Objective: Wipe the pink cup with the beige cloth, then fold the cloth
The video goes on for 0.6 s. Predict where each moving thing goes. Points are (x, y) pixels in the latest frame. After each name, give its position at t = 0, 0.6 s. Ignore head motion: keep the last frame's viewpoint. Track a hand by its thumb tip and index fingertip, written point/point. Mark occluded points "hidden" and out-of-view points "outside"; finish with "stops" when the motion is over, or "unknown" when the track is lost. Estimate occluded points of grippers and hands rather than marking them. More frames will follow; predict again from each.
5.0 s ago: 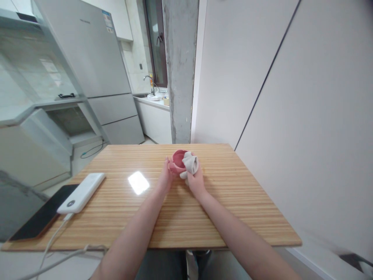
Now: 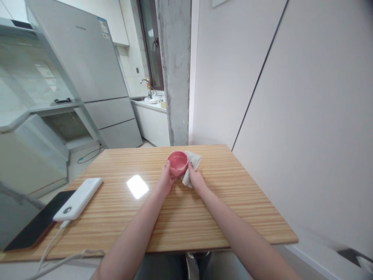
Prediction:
pink cup: (178, 164) (185, 169)
left hand: (169, 161)/(174, 160) (178, 164)/(182, 166)

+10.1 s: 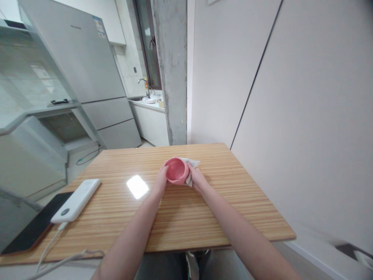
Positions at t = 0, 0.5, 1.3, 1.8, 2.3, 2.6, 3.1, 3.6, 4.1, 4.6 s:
pink cup: (177, 171) (167, 163) (229, 159) (226, 161) stops
beige cloth: (191, 170) (184, 185) (187, 181) (187, 181) (188, 182) (177, 177) (177, 170) stops
left hand: (170, 165)/(171, 163) (160, 161)/(163, 157) (189, 195)/(189, 189) (187, 193)/(188, 190) (183, 179)/(184, 180) (163, 162)/(160, 162) (153, 167)/(152, 167) unknown
right hand: (187, 162)/(185, 162) (189, 165)/(192, 168) (238, 157)/(239, 152) (236, 160)/(235, 158) (239, 152)/(247, 150) (186, 176)/(190, 168) (202, 163)/(201, 159) (198, 171)/(196, 164) (202, 167)/(200, 163) (203, 169)/(199, 165)

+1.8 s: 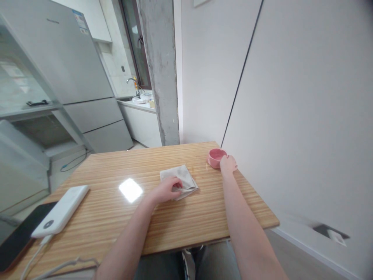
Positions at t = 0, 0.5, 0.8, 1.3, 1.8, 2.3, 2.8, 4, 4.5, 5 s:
beige cloth: (180, 180) (180, 182) (170, 177) (169, 171) (169, 172) (170, 171) (169, 172) (169, 171) (166, 174) (164, 174)
left hand: (181, 193)/(182, 190) (175, 180)/(177, 180) (155, 163)/(152, 163) (145, 170)/(144, 170) unknown
right hand: (226, 157)/(225, 155) (228, 150)/(235, 147) (179, 176)/(182, 168) (194, 162)/(193, 159) (190, 170)/(188, 164) (195, 166)/(192, 162) (195, 168)/(192, 164) (186, 166)/(190, 160) (180, 175)/(176, 170) (180, 170)/(177, 162)

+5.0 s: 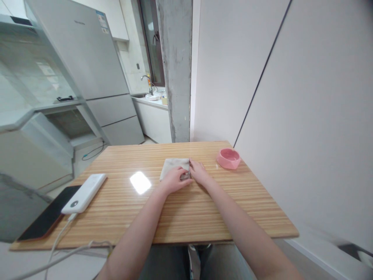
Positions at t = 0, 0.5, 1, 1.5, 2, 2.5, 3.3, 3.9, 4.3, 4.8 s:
pink cup: (229, 159) (229, 159) (229, 159) (229, 159) (229, 159) (229, 159) (193, 155) (126, 162) (122, 166) (120, 167)
beige cloth: (175, 169) (197, 175) (254, 193) (252, 194) (252, 194) (252, 194) (252, 194) (252, 194) (252, 194) (229, 191)
left hand: (188, 178)/(188, 174) (177, 166)/(181, 162) (190, 176)/(187, 183) (188, 180)/(188, 180) (183, 179)/(186, 177) (186, 179)/(187, 179) (180, 170)/(184, 157) (136, 167)/(130, 167) (131, 170)/(125, 171) (158, 176)/(158, 165)
right hand: (190, 166)/(187, 158) (180, 170)/(179, 162) (238, 192)/(234, 180) (194, 177)/(186, 164) (183, 177)/(176, 173) (188, 174)/(180, 167) (193, 165)/(191, 166) (186, 167)/(183, 158) (187, 165)/(184, 162) (237, 195)/(234, 188)

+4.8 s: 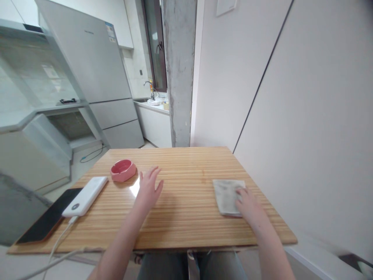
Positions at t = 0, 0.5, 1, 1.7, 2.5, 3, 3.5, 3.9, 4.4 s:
pink cup: (123, 170) (123, 170) (123, 170) (123, 170) (123, 170) (161, 163) (190, 174) (189, 177) (188, 177)
beige cloth: (230, 197) (125, 196) (109, 205) (109, 209) (109, 209) (109, 209) (109, 209) (109, 209) hidden
left hand: (160, 180)/(160, 170) (137, 207)/(133, 197) (124, 207)/(121, 204) (191, 181)/(196, 177) (145, 162)/(140, 155) (166, 171)/(166, 170) (193, 184)/(195, 181) (156, 183)/(158, 175) unknown
right hand: (237, 201)/(234, 193) (171, 203)/(168, 192) (190, 190)/(188, 183) (191, 176)/(187, 175) (188, 171)/(186, 172) (192, 166)/(189, 164) (196, 171)/(192, 164) (196, 171)/(192, 165) (199, 164)/(195, 164)

